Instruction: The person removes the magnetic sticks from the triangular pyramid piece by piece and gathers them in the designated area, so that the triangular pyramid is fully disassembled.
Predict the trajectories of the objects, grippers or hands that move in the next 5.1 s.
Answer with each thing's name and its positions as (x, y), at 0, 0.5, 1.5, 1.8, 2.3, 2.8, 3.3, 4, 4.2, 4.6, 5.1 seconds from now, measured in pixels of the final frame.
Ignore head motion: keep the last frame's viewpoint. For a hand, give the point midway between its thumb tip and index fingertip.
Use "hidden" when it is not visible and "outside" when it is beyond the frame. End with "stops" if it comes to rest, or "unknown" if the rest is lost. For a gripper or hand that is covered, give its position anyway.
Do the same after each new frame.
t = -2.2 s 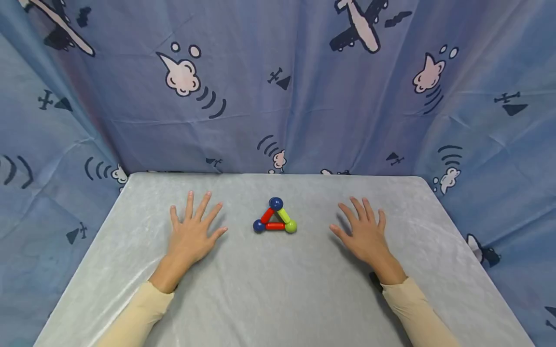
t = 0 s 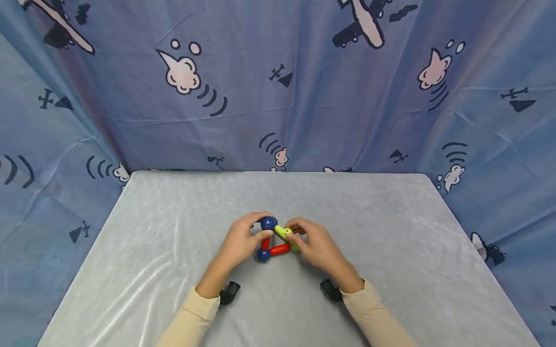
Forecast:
magnetic stick-and-ball structure: (277, 241) (276, 241) (273, 243) (270, 250) (270, 252) (271, 252) (269, 259) (269, 261) (269, 262) (270, 262) (275, 244)
dark blue magnetic ball: (268, 224) (246, 226) (240, 239) stops
lime green magnetic stick: hidden (260, 225) (256, 234) (254, 234) (252, 235) (254, 235) hidden hidden hidden (255, 237) (255, 237)
red magnetic stick: (266, 243) (256, 242) (254, 250) stops
left hand: (282, 224) (258, 226) (252, 238) stops
right hand: (294, 232) (318, 234) (303, 232) (269, 233) (260, 235) (261, 235) (259, 242) (257, 246) (257, 246) (258, 249) (299, 239)

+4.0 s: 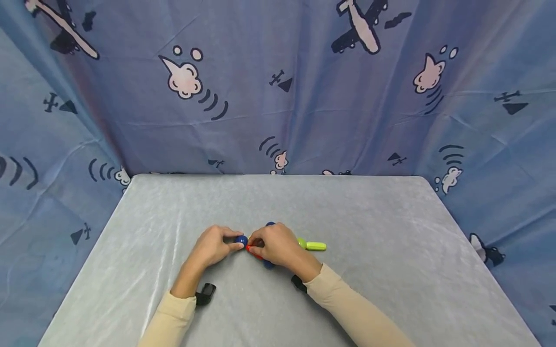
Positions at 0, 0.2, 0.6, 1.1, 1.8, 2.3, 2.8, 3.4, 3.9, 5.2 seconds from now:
magnetic stick-and-ball structure: (268, 262) (269, 263) (270, 264) (275, 245) (280, 245) stops
dark blue magnetic ball: (242, 242) (242, 242) (242, 243) (242, 243) (240, 242) (237, 226) (236, 200) stops
left hand: (252, 239) (253, 240) (253, 240) (253, 240) (251, 239) (247, 223) (247, 197) (247, 194) (246, 192) (270, 233)
right hand: (257, 247) (257, 247) (258, 250) (298, 240) (309, 246) (309, 245) (309, 246) (309, 245) stops

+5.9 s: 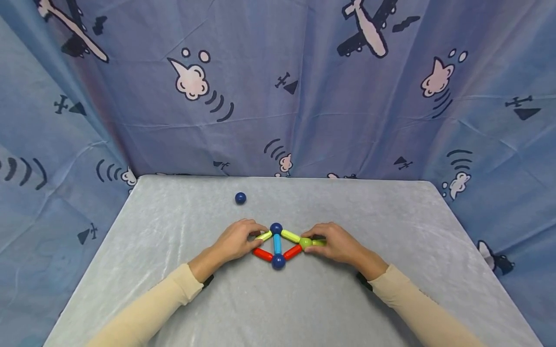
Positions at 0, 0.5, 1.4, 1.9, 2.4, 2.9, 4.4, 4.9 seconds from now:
lime green magnetic stick: (263, 236) (261, 237) (258, 237) (255, 228) (244, 213) stops
left hand: (275, 236) (273, 237) (266, 238) (261, 229) (251, 213) (250, 210) (276, 256) (276, 256)

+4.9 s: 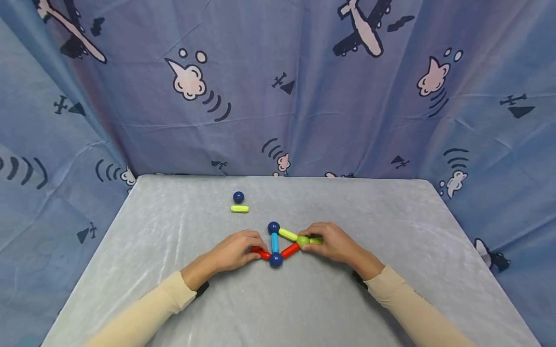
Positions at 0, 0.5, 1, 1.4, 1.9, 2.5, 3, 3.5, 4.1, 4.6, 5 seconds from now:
red magnetic stick: (261, 254) (261, 254) (252, 250) (251, 250) (251, 250) (243, 228) (238, 219) stops
left hand: (274, 255) (274, 255) (266, 252) (258, 251) (257, 249) (250, 230) (245, 220) stops

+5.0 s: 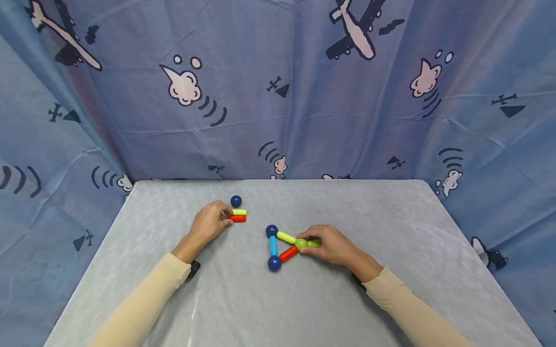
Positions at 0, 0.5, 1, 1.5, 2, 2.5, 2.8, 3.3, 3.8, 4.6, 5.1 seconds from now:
magnetic stick-and-ball structure: (282, 247) (283, 247) (283, 247) (283, 246) (283, 246) (282, 249) (282, 249) (285, 251) (286, 251) (291, 246) (307, 244)
dark blue magnetic ball: (272, 231) (272, 231) (272, 231) (272, 231) (273, 231) (273, 231) (273, 231) (266, 231) (254, 237) (247, 249) (247, 248)
left hand: (243, 219) (241, 219) (242, 218) (275, 225) (285, 229) (285, 229) (285, 229) (278, 230) (266, 236) (258, 248) (257, 248)

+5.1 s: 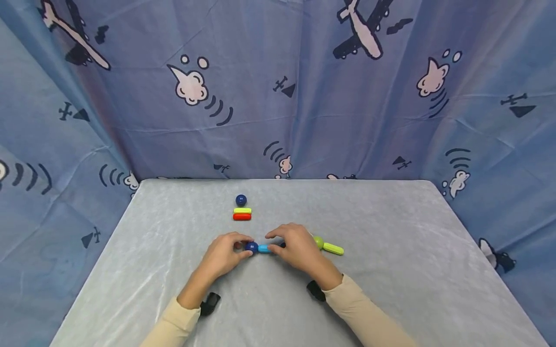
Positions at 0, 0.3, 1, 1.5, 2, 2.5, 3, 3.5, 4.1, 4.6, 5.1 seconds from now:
magnetic stick-and-ball structure: (313, 244) (307, 245) (308, 245) (294, 247) (293, 248) (294, 249) (293, 249) (294, 249) (295, 249) (294, 248) (285, 255)
dark blue magnetic ball: (252, 248) (253, 248) (253, 249) (252, 249) (251, 248) (233, 232) (225, 206) (253, 193) (255, 199) stops
left hand: (263, 247) (263, 247) (263, 246) (262, 247) (261, 247) (243, 230) (236, 203) (262, 192) (264, 197) (266, 219) (271, 256)
right hand: (276, 243) (268, 245) (270, 249) (291, 247) (292, 249) (292, 249) (292, 249) (292, 249) (292, 249) (292, 250) (284, 255)

